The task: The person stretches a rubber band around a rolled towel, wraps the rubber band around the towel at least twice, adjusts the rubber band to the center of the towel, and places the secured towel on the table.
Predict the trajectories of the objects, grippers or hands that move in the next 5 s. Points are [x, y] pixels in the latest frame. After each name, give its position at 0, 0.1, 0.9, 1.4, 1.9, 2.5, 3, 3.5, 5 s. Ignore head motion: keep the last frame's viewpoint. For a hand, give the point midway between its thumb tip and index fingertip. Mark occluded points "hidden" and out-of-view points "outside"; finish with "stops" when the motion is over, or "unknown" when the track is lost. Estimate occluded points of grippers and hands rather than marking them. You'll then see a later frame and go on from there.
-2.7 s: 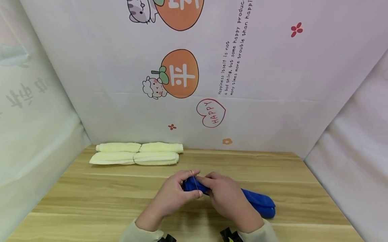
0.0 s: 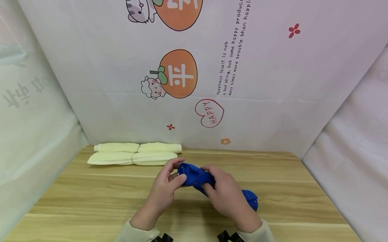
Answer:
rolled blue towel: [213, 186] [214, 184] [209, 193] [215, 194] [216, 192] [218, 193] [211, 193] [213, 193] [214, 198]
left hand: [190, 167] [190, 168] [199, 174] [197, 176] [195, 179] [179, 176] [180, 166] [199, 172] [204, 189]
right hand: [204, 175] [206, 174] [199, 175] [213, 170] [219, 167] [213, 169] [205, 173] [205, 175] [200, 191]

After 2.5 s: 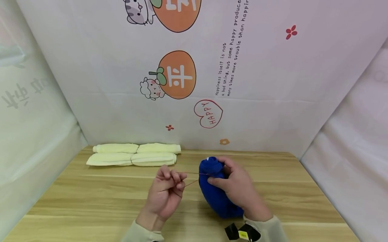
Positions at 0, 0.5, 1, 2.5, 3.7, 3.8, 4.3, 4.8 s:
left hand: [178, 177] [179, 166] [198, 173] [203, 189] [198, 179] [199, 180] [196, 186] [193, 177]
right hand: [212, 169] [204, 173] [204, 175] [199, 191] [205, 187] [206, 187] [204, 186] [201, 179]

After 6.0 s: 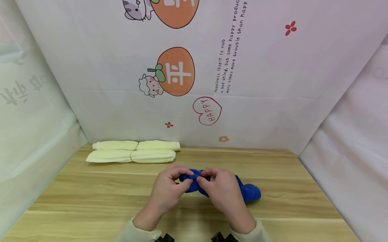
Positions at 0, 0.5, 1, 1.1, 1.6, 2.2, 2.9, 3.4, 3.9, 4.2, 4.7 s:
rolled blue towel: [219, 188] [220, 188] [217, 189] [216, 189] [213, 188] [204, 193] [204, 193] [199, 185] [199, 187] [195, 187] [198, 192]
thin rubber band: hidden hidden hidden hidden [203, 177] [193, 182] [195, 184] hidden hidden hidden hidden
left hand: [197, 178] [200, 182] [199, 182] [199, 182] [196, 178] [186, 172] [184, 168] [181, 162] [189, 168] [186, 166] [183, 166]
right hand: [201, 178] [207, 182] [207, 181] [206, 181] [210, 180] [197, 183] [202, 185] [195, 181] [193, 179] [189, 178] [192, 182]

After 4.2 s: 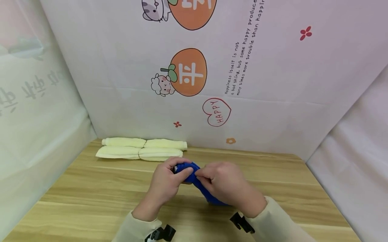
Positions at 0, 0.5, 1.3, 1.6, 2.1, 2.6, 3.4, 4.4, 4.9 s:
rolled blue towel: [206, 187] [208, 192] [206, 183] [205, 186] [199, 184] [200, 189] [198, 180] stops
thin rubber band: hidden hidden [205, 172] [204, 171] [191, 175] hidden hidden [191, 177] [193, 180]
left hand: [196, 165] [193, 165] [181, 151] [191, 161] [188, 161] [188, 165] [178, 159] [185, 160] [182, 161]
right hand: [200, 177] [203, 181] [211, 177] [208, 175] [196, 176] [204, 186] [202, 184] [198, 175] [200, 182]

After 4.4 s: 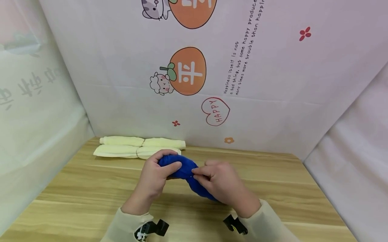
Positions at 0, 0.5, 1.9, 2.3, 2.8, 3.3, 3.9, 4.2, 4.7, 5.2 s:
rolled blue towel: [194, 177] [194, 178] [198, 171] [201, 187] [197, 178] [191, 182] [190, 181] [188, 179] [196, 179] [194, 176]
thin rubber band: [190, 176] [192, 179] [196, 168] [195, 171] [193, 175] [191, 179] [195, 186] [189, 178] [193, 172] [194, 175]
left hand: [184, 160] [181, 160] [173, 149] [181, 154] [178, 149] [178, 156] [172, 154] [170, 152] [183, 153] [186, 158]
right hand: [196, 175] [199, 182] [206, 179] [214, 187] [203, 172] [198, 180] [208, 190] [199, 185] [206, 183] [206, 177]

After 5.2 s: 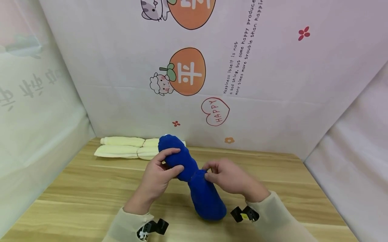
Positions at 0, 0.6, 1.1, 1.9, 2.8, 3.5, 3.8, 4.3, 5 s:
rolled blue towel: [194, 176] [188, 174] [188, 176] [190, 178] [196, 169] [196, 175] [195, 176] [194, 177] [200, 184]
thin rubber band: [194, 175] [189, 176] [189, 176] [192, 175] [196, 169] [202, 167] [201, 168] [200, 170] [202, 183]
left hand: [186, 158] [181, 157] [181, 156] [176, 153] [179, 154] [202, 170] [203, 171] [202, 170] [200, 182]
right hand: [206, 176] [195, 175] [196, 176] [203, 179] [214, 176] [209, 166] [205, 170] [207, 171] [231, 179]

